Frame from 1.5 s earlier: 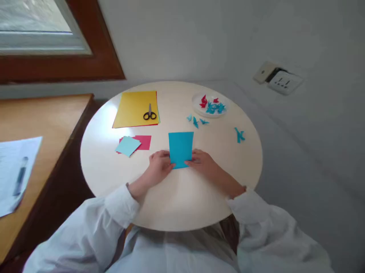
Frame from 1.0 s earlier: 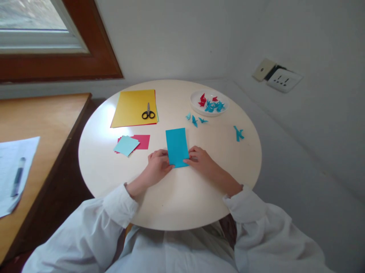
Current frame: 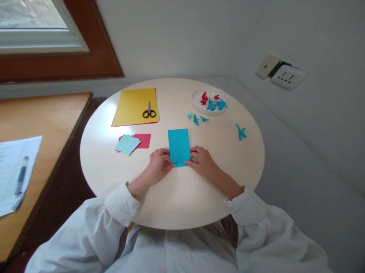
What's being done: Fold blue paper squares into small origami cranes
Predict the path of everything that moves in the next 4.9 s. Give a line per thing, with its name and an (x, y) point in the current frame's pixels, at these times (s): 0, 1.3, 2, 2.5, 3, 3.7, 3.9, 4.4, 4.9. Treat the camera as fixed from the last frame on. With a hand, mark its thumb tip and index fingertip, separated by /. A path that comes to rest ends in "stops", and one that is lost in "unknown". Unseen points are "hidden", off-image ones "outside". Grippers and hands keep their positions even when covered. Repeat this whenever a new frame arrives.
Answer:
left hand: (174, 164)/(174, 166) (172, 163)/(180, 158) (172, 171)/(184, 163) (173, 175)/(182, 164) (181, 176)/(185, 164) (173, 176)/(179, 167) stops
right hand: (185, 162)/(189, 164) (184, 161)/(187, 162) (185, 159)/(187, 161) (185, 160)/(188, 161) (194, 161)/(188, 158) (187, 173)/(183, 167) (192, 172)/(186, 167) (194, 163)/(192, 164) (177, 143)/(178, 135)

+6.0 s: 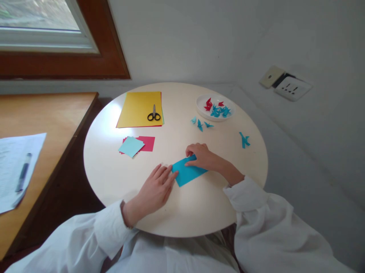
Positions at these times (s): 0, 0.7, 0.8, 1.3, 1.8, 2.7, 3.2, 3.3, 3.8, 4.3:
left hand: (171, 184)/(178, 173) (171, 185)/(179, 174) (171, 185)/(178, 175) (170, 186)/(179, 175) (170, 185)/(179, 174) (174, 192)/(181, 178) (173, 193)/(182, 181) (172, 193)/(182, 182) (173, 194)/(185, 184) (173, 198)/(185, 186)

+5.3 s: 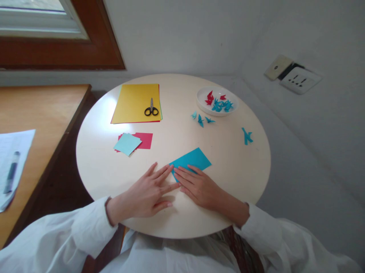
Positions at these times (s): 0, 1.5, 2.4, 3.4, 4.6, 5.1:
blue paper strip: (192, 162) (191, 162) (189, 160) (188, 165) (196, 161) (186, 170)
left hand: (171, 203)/(182, 185) (170, 201)/(181, 185) (175, 179)/(178, 176) (178, 154)/(179, 158) (173, 142)/(173, 141) (181, 153)/(184, 158)
right hand: (180, 189)/(173, 177) (188, 175)/(175, 177) (185, 182)/(179, 176) (194, 152)/(192, 146) (204, 147)/(209, 141) (190, 153)/(187, 157)

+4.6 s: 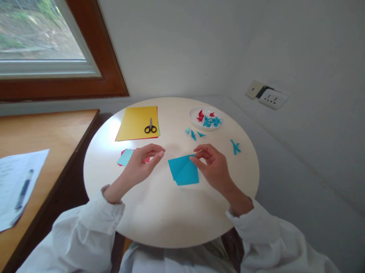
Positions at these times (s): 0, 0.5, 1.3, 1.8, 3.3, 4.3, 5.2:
blue paper strip: (184, 170) (177, 179) (177, 173) (180, 175) (174, 157) (175, 168) (178, 168)
left hand: (164, 154)/(165, 154) (172, 164)/(175, 169) (169, 163)/(173, 166) (166, 166)/(168, 171) (164, 156)/(166, 161) (167, 163)/(170, 156) (174, 170)/(180, 166)
right hand: (191, 158)/(194, 152) (180, 164)/(177, 167) (183, 162)/(181, 165) (185, 162)/(182, 168) (178, 166)/(179, 160) (190, 160)/(189, 151) (195, 157)/(189, 150)

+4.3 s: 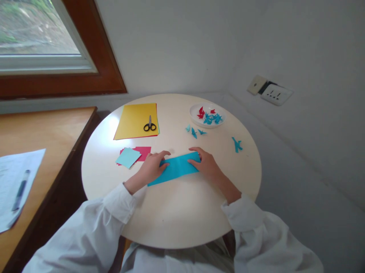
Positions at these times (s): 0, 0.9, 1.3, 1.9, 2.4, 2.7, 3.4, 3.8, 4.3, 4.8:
left hand: (167, 162)/(170, 155) (174, 170)/(180, 166) (173, 169)/(180, 166) (173, 169)/(179, 167) (175, 172)/(180, 165) (178, 176)/(181, 164) (183, 173)/(181, 169) (174, 159)/(170, 166) (173, 164)/(175, 159) (175, 172)/(177, 169)
right hand: (190, 160)/(189, 150) (195, 156)/(190, 149) (195, 157)/(189, 151) (195, 158)/(189, 154) (195, 157)/(192, 151) (195, 156)/(192, 151) (194, 158)/(190, 158) (195, 177)/(188, 151) (188, 157)/(192, 159) (189, 153)/(192, 156)

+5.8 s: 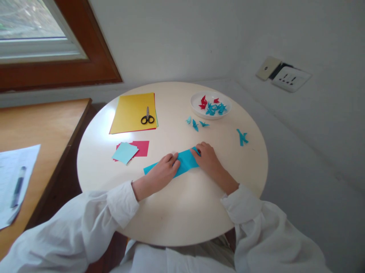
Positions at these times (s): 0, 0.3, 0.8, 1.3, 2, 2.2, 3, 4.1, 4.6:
blue paper strip: (180, 164) (181, 164) (179, 163) (179, 167) (171, 166) (172, 165) (132, 112) (140, 124) (140, 124)
blue paper square: hidden hidden hidden (195, 160) (205, 152) (206, 152) (206, 153) (187, 161) (188, 159)
left hand: (174, 168)/(176, 167) (173, 168)/(179, 162) (177, 173)/(181, 159) (177, 173)/(180, 159) (171, 176)/(168, 154) (168, 174)/(169, 154) (133, 116)/(127, 105) (180, 171)/(185, 167) (177, 176)/(185, 165)
right hand: (192, 149)/(194, 153) (193, 150)/(194, 153) (195, 152)/(199, 157) (200, 156)/(206, 162) (211, 149)/(217, 158) (212, 149)/(217, 158) (212, 150)/(214, 156) (195, 163)/(189, 164) (197, 164)/(193, 166)

